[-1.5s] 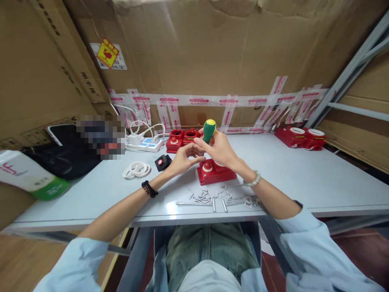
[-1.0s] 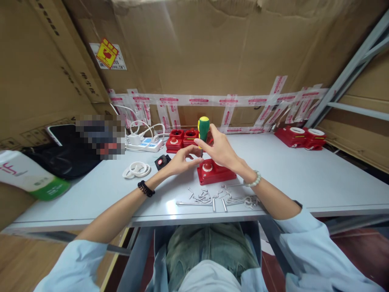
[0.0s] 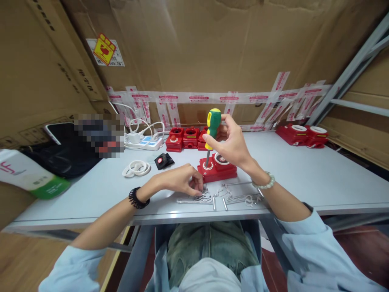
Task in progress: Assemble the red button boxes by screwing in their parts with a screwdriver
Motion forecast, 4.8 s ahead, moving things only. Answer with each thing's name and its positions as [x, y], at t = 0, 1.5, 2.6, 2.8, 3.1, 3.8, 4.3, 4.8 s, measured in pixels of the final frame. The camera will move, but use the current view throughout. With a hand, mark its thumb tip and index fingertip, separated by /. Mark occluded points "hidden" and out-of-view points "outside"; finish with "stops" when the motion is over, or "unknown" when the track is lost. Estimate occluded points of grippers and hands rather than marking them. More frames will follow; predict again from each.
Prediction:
green and yellow screwdriver: [212, 130] [213, 141] [209, 143] [206, 144] [206, 146] [214, 149] [209, 147] [211, 148]
left hand: [201, 196]/[201, 193] [175, 198]/[180, 200] [212, 178]/[212, 166] [212, 177]/[212, 165] [212, 178]/[217, 158] [212, 178]/[218, 156] [212, 177]/[216, 160] [212, 177]/[217, 157]
right hand: [203, 137]/[212, 124] [204, 148]/[212, 132] [194, 143]/[204, 134] [196, 147]/[198, 136] [193, 137]/[214, 139] [206, 139]/[205, 130] [202, 141]/[200, 137] [201, 140]/[201, 132]

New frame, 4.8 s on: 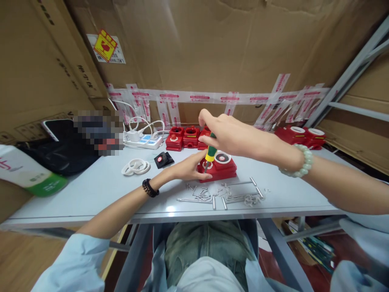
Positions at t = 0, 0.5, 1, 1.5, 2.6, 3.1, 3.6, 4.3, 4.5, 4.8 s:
green and yellow screwdriver: [212, 148] [211, 142] [209, 142] [207, 138] [209, 138] [208, 138] [205, 138] [212, 136] [224, 126] [230, 122]
left hand: [212, 177]/[218, 157] [211, 170]/[213, 162] [214, 172]/[204, 170] [211, 168]/[206, 167] [214, 170]/[205, 165] [213, 168]/[204, 164] [212, 168]/[206, 165] [208, 171]/[203, 171] [207, 171]/[204, 171] [204, 194]/[203, 192]
right hand: [203, 139]/[203, 131] [208, 146]/[200, 135] [195, 144]/[202, 129] [198, 147]/[206, 139] [201, 151]/[202, 148] [199, 150]/[202, 148] [199, 150]/[202, 148] [202, 147]/[207, 146] [209, 137]/[212, 132] [214, 132]/[217, 128]

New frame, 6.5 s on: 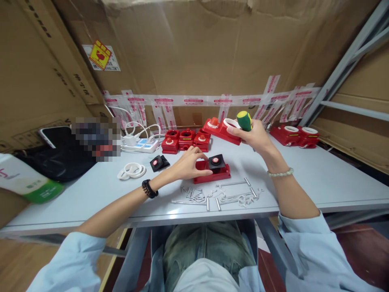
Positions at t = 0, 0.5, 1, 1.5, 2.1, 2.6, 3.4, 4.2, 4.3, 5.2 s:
green and yellow screwdriver: [244, 122] [239, 125] [233, 129] [236, 127] [227, 134] [214, 149] [222, 136] [213, 155] [211, 165] [217, 156]
red button box cover: [222, 130] [219, 133] [214, 136] [217, 133] [210, 140] [202, 155] [211, 148] [201, 147] [198, 155] [203, 142]
black square module with red center: [216, 161] [216, 161] [216, 161] [216, 160] [154, 162] stops
white plastic ring: [232, 124] [227, 127] [222, 130] [226, 127] [216, 134] [202, 153] [200, 144] hidden hidden [192, 143]
left hand: [212, 173]/[207, 162] [179, 161]/[176, 153] [168, 154]/[168, 150] [218, 168]/[218, 154] [159, 167]/[155, 156] [206, 163]/[210, 137] [205, 154]/[202, 133] [192, 138]/[198, 152] [192, 137]/[194, 160] [187, 136]/[199, 140]
right hand: [227, 129]/[233, 131] [222, 134]/[224, 131] [217, 138]/[218, 130] [220, 134]/[222, 127] [212, 144]/[215, 135] [204, 160]/[206, 142] [211, 142]/[211, 143] [204, 165]/[203, 134] [203, 170]/[198, 138] [205, 165]/[205, 130]

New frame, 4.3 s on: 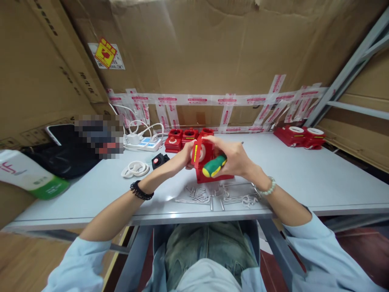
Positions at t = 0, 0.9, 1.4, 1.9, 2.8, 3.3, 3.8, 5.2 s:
green and yellow screwdriver: [216, 165] [222, 157] [227, 149] [219, 160] [220, 158] [231, 142] [256, 125] [262, 120]
red button box cover: [202, 155] [207, 142] [214, 135] [206, 145] [209, 142] [215, 137] [218, 153] [222, 139]
red base plate: [216, 177] [216, 177] [216, 177] [216, 177] [216, 177] [216, 177] [216, 174] [223, 148]
white plastic ring: hidden [198, 143] [206, 137] [195, 146] [138, 167] [135, 167] stops
left hand: [196, 137]/[198, 159] [192, 136]/[203, 140] [197, 145]/[200, 149] [197, 139]/[199, 148] [135, 166]/[135, 159] [173, 165]/[173, 143] [211, 170]/[213, 142] [232, 148]/[224, 133]
right hand: [207, 170]/[203, 138] [209, 165]/[210, 130] [212, 156]/[217, 126] [207, 167]/[208, 133] [209, 164]/[211, 131] [213, 148]/[217, 126] [237, 122]/[236, 115] [245, 116]/[245, 119]

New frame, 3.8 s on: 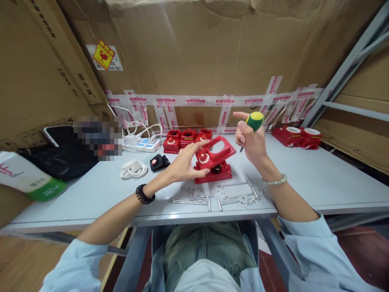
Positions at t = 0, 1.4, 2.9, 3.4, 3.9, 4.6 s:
green and yellow screwdriver: [252, 125] [258, 120] [311, 130] [293, 133] [264, 147] [217, 149]
red button box cover: [215, 153] [220, 139] [215, 138] stops
red base plate: [213, 174] [221, 149] stops
red button box with white ring: [288, 135] [288, 135] [290, 136] [284, 138] [247, 153] [204, 164]
left hand: [209, 170]/[210, 142] [230, 148]/[222, 134] unknown
right hand: [233, 123]/[233, 116] [241, 116]/[241, 119] [297, 136]/[314, 134] [281, 141]/[300, 136] [257, 156]/[261, 146] [208, 160]/[209, 149]

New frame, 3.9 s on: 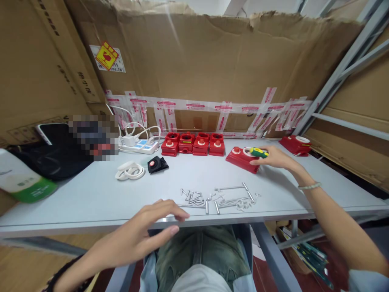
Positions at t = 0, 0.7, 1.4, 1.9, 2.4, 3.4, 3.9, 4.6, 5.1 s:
green and yellow screwdriver: [260, 152] [216, 153] [229, 144] [230, 143] [223, 144] [224, 143] [224, 143] [224, 142] [223, 140]
red button box with white ring: [243, 158] [202, 168] [203, 168] [203, 168] [204, 169] [204, 174] stops
left hand: [176, 226]/[187, 222] [205, 173]/[205, 154] [204, 177]/[203, 157] [204, 178]/[206, 156] [203, 178]/[206, 156] [223, 167]/[223, 168] [220, 163]/[223, 165] [224, 165]/[216, 164] [223, 164]/[220, 159]
right hand: [253, 161]/[257, 152] [207, 163]/[207, 152] [221, 139]/[228, 136] [223, 139]/[228, 131] [213, 136]/[220, 137] [211, 143]/[220, 137] [210, 141]/[215, 138] [214, 143]/[217, 141] [213, 143]/[217, 141]

